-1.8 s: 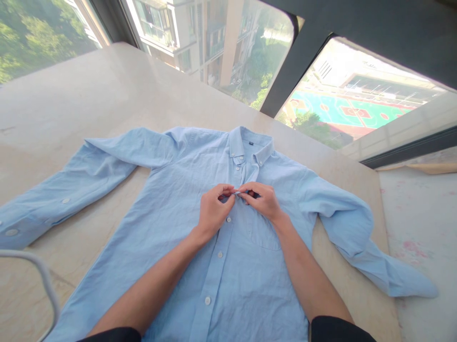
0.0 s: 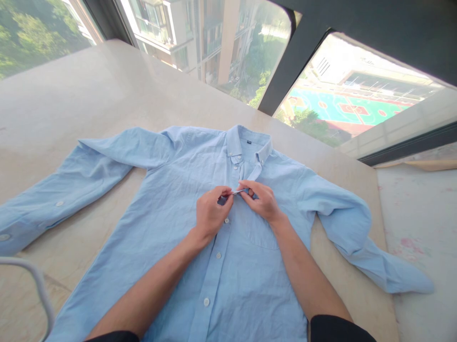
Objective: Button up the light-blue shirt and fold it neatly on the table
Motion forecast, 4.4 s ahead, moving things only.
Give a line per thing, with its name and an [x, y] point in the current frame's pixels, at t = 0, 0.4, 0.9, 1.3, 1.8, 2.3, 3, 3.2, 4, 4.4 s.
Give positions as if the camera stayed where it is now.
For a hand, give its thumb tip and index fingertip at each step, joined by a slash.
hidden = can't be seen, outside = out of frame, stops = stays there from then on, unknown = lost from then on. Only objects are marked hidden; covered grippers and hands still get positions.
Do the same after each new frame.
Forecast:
light-blue button-up shirt: [223, 237] [223, 237] [223, 236] [223, 236] [223, 237] [223, 237] [223, 237] [223, 237] [226, 221] [226, 222]
left hand: [230, 196]/[232, 192] [230, 195]/[231, 191] [231, 193]/[231, 191] [232, 193]/[231, 192] [231, 192]/[231, 191] [228, 193]/[228, 191] [229, 192]/[232, 182] [230, 193]/[231, 179] [229, 156]/[245, 150] [234, 151]/[246, 152]
right hand: [242, 191]/[237, 184] [242, 190]/[240, 183] [238, 195]/[236, 198] [236, 193]/[236, 198] [235, 194]/[236, 198] [234, 193]/[235, 198] [245, 185]/[250, 193] [247, 181]/[252, 191] [258, 153]/[254, 140] [255, 158]/[247, 135]

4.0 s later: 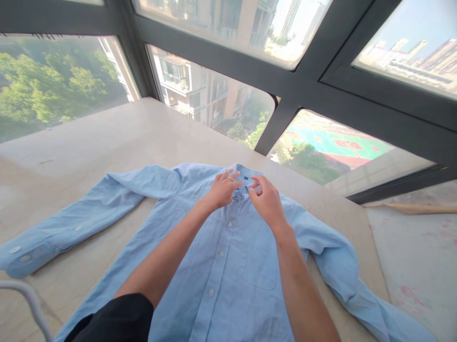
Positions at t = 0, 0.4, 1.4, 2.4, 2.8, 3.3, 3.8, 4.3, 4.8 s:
left hand: [228, 191]/[242, 186] [233, 186]/[244, 188] [232, 198]/[235, 200] [235, 201]/[238, 204] [236, 199]/[238, 201] [236, 199]/[238, 202] [234, 201]/[241, 203] stops
right hand: [252, 191]/[249, 180] [251, 194]/[244, 173] [246, 201]/[233, 198] [244, 202]/[238, 205] [242, 200]/[239, 203] stops

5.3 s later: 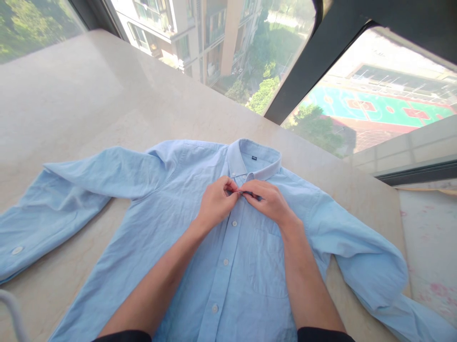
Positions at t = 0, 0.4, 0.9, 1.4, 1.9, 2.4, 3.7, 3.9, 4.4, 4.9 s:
right hand: [246, 193]/[237, 192] [247, 194]/[235, 191] [245, 194]/[237, 188] [246, 194]/[238, 185] [248, 194]/[238, 190] [247, 193]/[236, 186] [248, 191]/[236, 181] stops

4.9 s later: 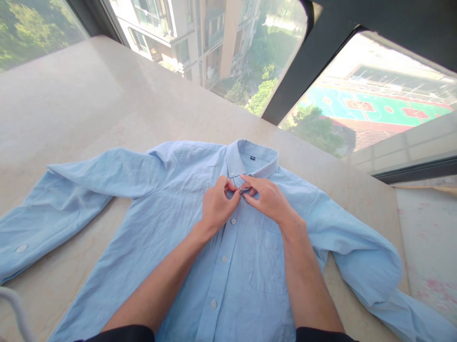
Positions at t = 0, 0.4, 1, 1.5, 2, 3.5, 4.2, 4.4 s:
right hand: [247, 193]/[237, 178] [244, 192]/[236, 181] [245, 193]/[236, 182] [247, 194]/[238, 178] [248, 193]/[238, 182] [248, 192]/[244, 181] [248, 191]/[241, 176] [249, 191]/[245, 191]

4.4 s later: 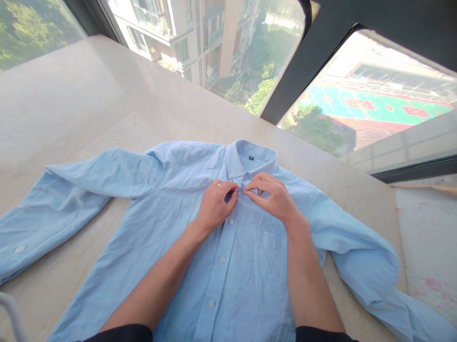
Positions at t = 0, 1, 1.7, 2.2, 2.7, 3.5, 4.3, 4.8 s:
left hand: [235, 192]/[239, 192] [232, 189]/[237, 184] [227, 186]/[235, 179] [232, 173]/[248, 177] [239, 168]/[247, 168] [240, 170]/[249, 172] [239, 170]/[245, 172] [239, 169]/[245, 173]
right hand: [247, 191]/[243, 191] [250, 180]/[245, 167] [257, 182]/[253, 184] [255, 180]/[249, 182] [251, 177]/[245, 179] stops

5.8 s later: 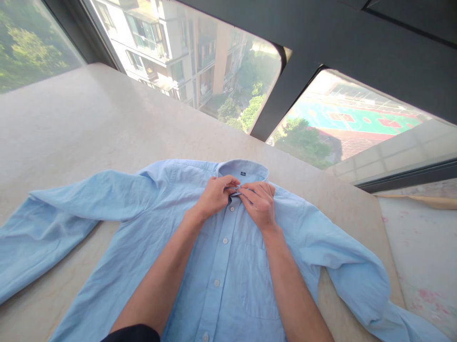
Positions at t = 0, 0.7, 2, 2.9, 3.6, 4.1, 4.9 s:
left hand: [231, 190]/[240, 188] [232, 194]/[243, 186] [235, 195]/[239, 195] [235, 197]/[241, 198] [236, 195]/[239, 196] [235, 196]/[241, 188] [235, 192]/[238, 182]

